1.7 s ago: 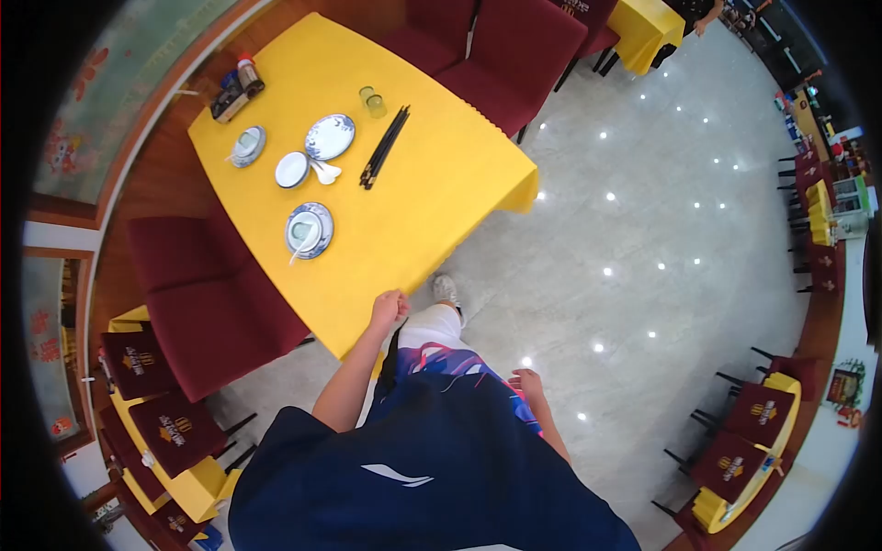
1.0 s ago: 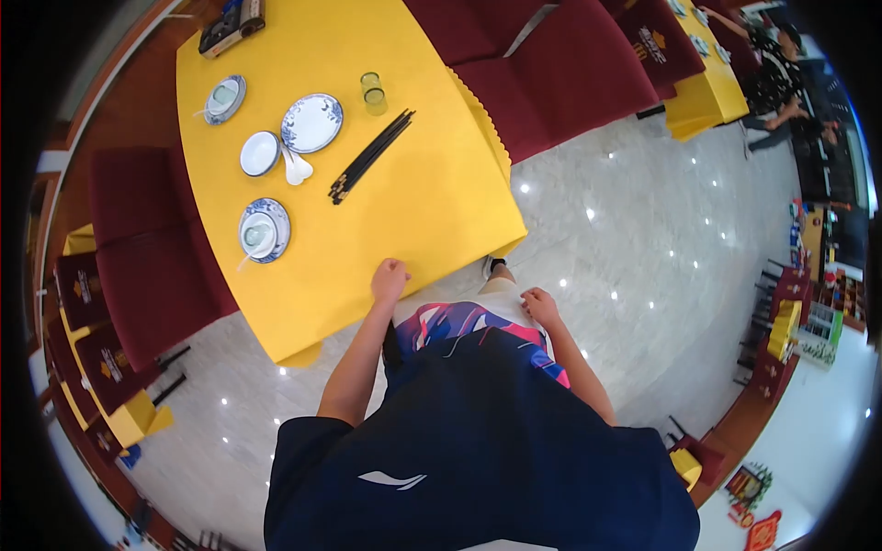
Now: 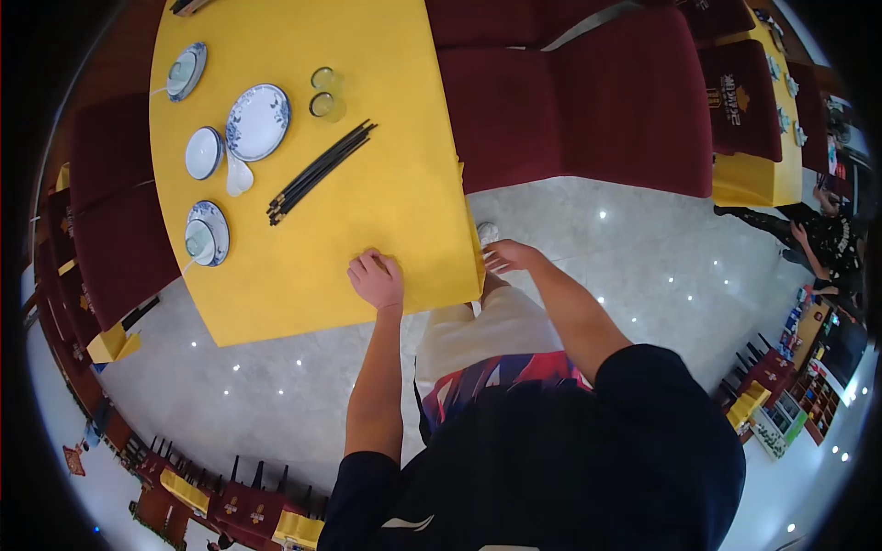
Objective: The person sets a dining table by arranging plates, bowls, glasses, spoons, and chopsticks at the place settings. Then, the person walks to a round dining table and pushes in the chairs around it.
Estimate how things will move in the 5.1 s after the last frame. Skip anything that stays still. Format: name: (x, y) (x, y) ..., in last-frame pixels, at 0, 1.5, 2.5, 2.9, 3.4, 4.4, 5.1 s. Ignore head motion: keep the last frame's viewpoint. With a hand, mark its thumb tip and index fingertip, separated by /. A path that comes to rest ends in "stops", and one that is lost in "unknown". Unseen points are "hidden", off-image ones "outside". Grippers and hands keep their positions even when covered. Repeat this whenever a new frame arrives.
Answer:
blue floral plate: (258, 121) (252, 122) (407, 151) (382, 155) stops
blue floral plate: hidden (247, 131) (247, 131) (247, 131) (264, 119) outside outside
right hand: (483, 248)/(480, 253) (243, 98)/(264, 89) (402, 130)/(423, 136) (353, 128)/(388, 113) (258, 95)/(266, 77) outside (259, 128)/(241, 121)

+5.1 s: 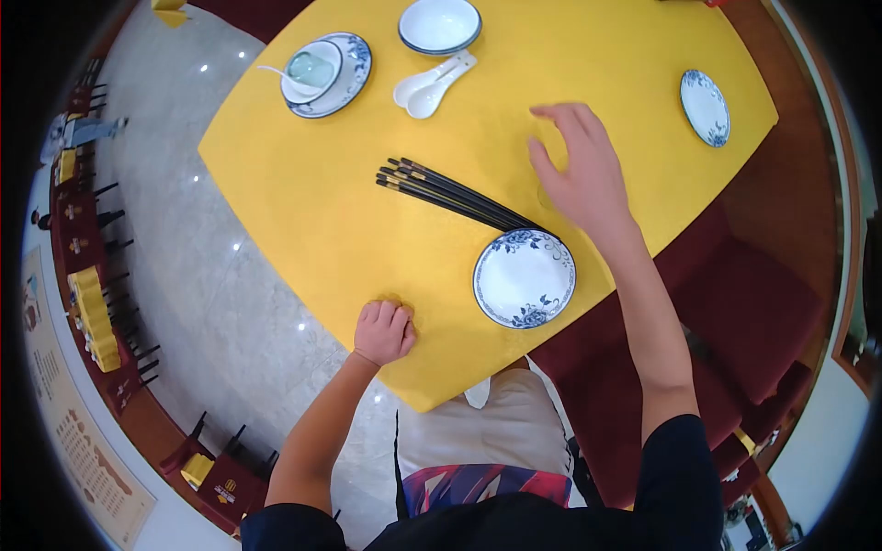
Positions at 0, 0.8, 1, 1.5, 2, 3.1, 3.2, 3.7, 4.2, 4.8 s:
white bowl with blue rim: (440, 32) (475, 89) (484, 105) (529, 286) stops
white bowl with blue rim: (440, 22) (476, 83) (485, 100) (533, 286) (530, 287) (719, 106) stops
small green glass: (593, 177) (593, 177) (593, 177) (593, 177) (593, 177) (593, 177) (593, 177) (593, 177) (609, 181) (729, 116)

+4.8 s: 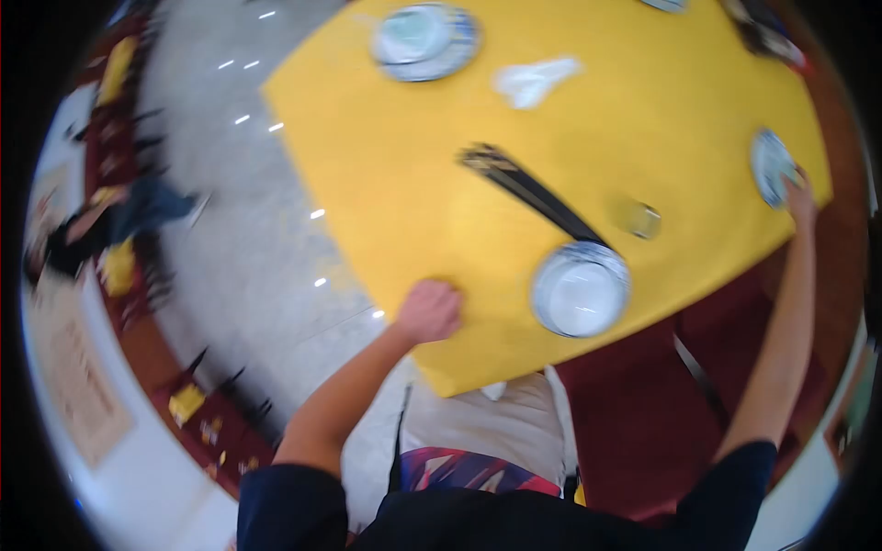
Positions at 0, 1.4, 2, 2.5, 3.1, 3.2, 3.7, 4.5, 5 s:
small green glass: (639, 219) (643, 249) (584, 302) stops
white ceramic spoon: (537, 87) (537, 87) (537, 87) (532, 83) (619, 193) (629, 246) (570, 326) stops
right hand: (789, 176)/(795, 167) (643, 265)/(663, 228) (590, 325)/(592, 284) (578, 87)/(569, 71) (640, 212)/(639, 210) (647, 266)/(646, 266) (583, 347)/(590, 339) (662, 239)/(671, 215) (585, 87)/(580, 81)

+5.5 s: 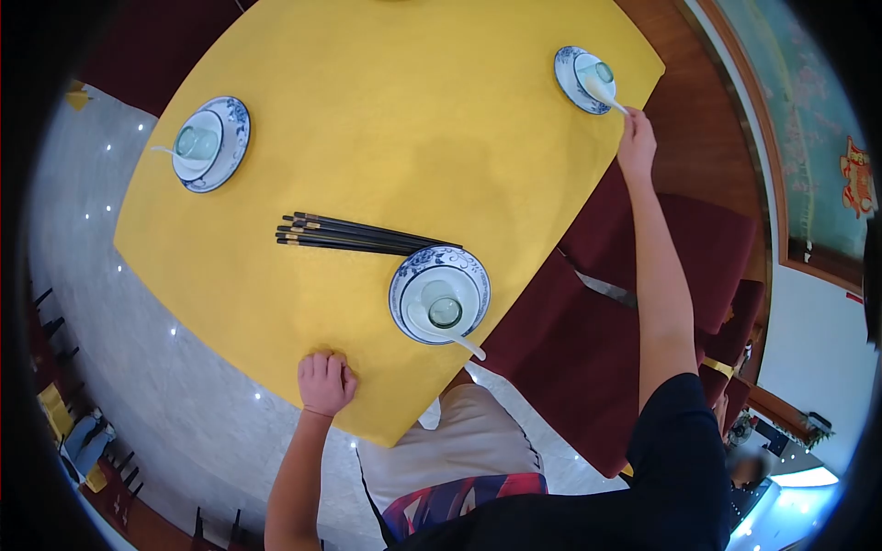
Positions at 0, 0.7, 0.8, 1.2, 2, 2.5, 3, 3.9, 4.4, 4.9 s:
pair of black chopsticks: (375, 227) (375, 227) (375, 227) (356, 221) (368, 183) (427, 252) (451, 238) (492, 229) (452, 244) (440, 254)
left hand: (345, 368)/(341, 363) (342, 367)/(337, 362) (342, 366)/(338, 361) (342, 368)/(338, 362) (343, 370)/(339, 364) (345, 267)/(347, 244) (392, 293)/(403, 288) (475, 175)/(466, 142) (418, 201)/(415, 196) (402, 212)/(404, 203)
right hand: (628, 114)/(625, 109) (609, 103)/(625, 99) (545, 131)/(555, 124) (351, 239)/(360, 222) (351, 197)/(358, 186) (408, 270)/(409, 264) (516, 202)/(536, 167) (495, 276)/(500, 285) (488, 273)/(488, 291) (492, 294)/(495, 309)

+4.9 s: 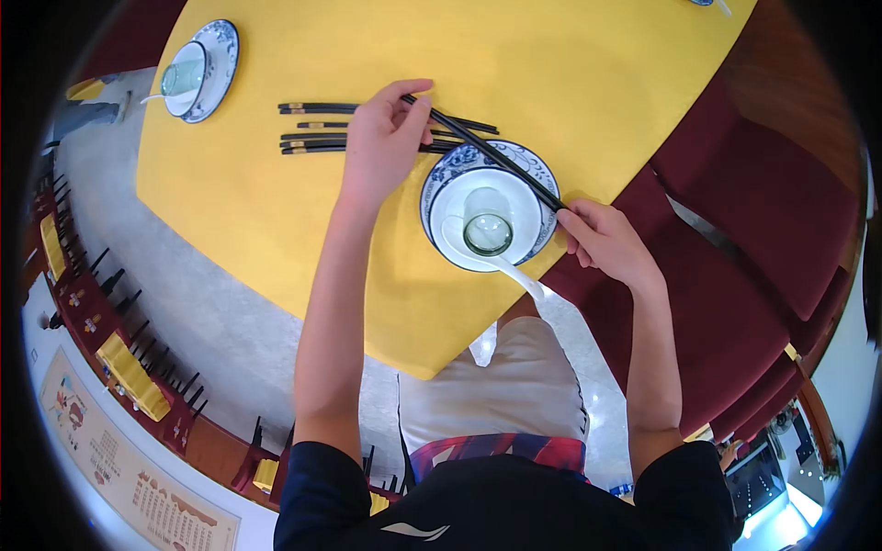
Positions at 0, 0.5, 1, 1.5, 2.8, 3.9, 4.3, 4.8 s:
pair of black chopsticks: (345, 109) (345, 109) (370, 109) (368, 105) (802, 84) (721, 60) (719, 51) hidden
left hand: (428, 99)/(434, 88) (403, 99)/(401, 89) (312, 178)/(316, 168) (321, 176)/(326, 170) (741, 94)/(746, 78) outside outside outside
right hand: (561, 214)/(564, 235) (573, 180)/(584, 183) (480, 118)/(495, 106) (493, 114)/(497, 105) (802, 105)/(805, 70) (751, 160)/(739, 133) (757, 138)/(740, 126) (810, 70)/(798, 63)

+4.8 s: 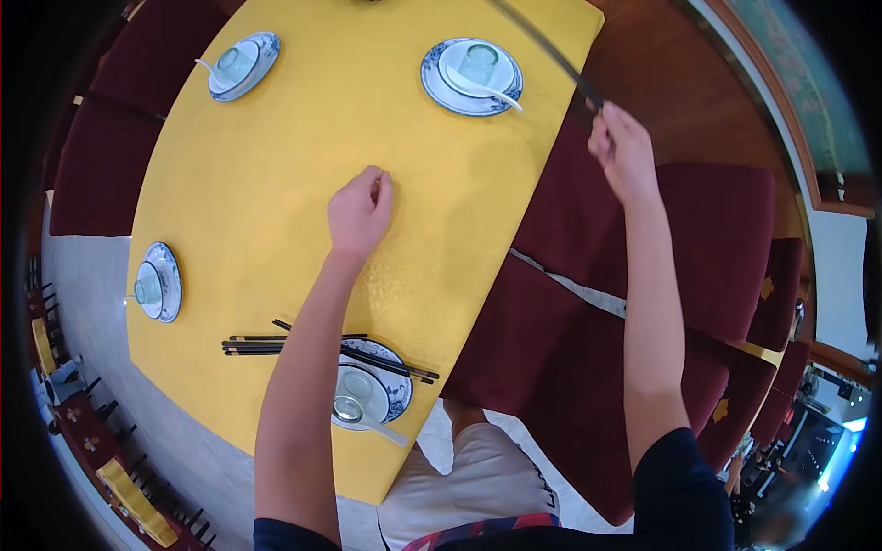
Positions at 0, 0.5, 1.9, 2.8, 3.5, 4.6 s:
pair of black chopsticks: (549, 47) (475, 45) (316, 159) stops
pair of black chopsticks: (269, 351) (269, 351) (269, 351) (279, 346) (275, 345) (185, 450)
pair of black chopsticks: (270, 342) (270, 342) (270, 342) (263, 358) (253, 374) (213, 409)
left hand: (391, 177)/(387, 183) (392, 183)/(386, 192) (377, 176)/(373, 166) (249, 355)/(243, 342) (236, 365)/(232, 357) (156, 457)/(158, 450)
right hand: (606, 106)/(590, 109) (537, 84)/(528, 92) (425, 336)/(428, 322) (507, 521)/(505, 518) (449, 545)/(442, 539) (215, 459)/(212, 454)

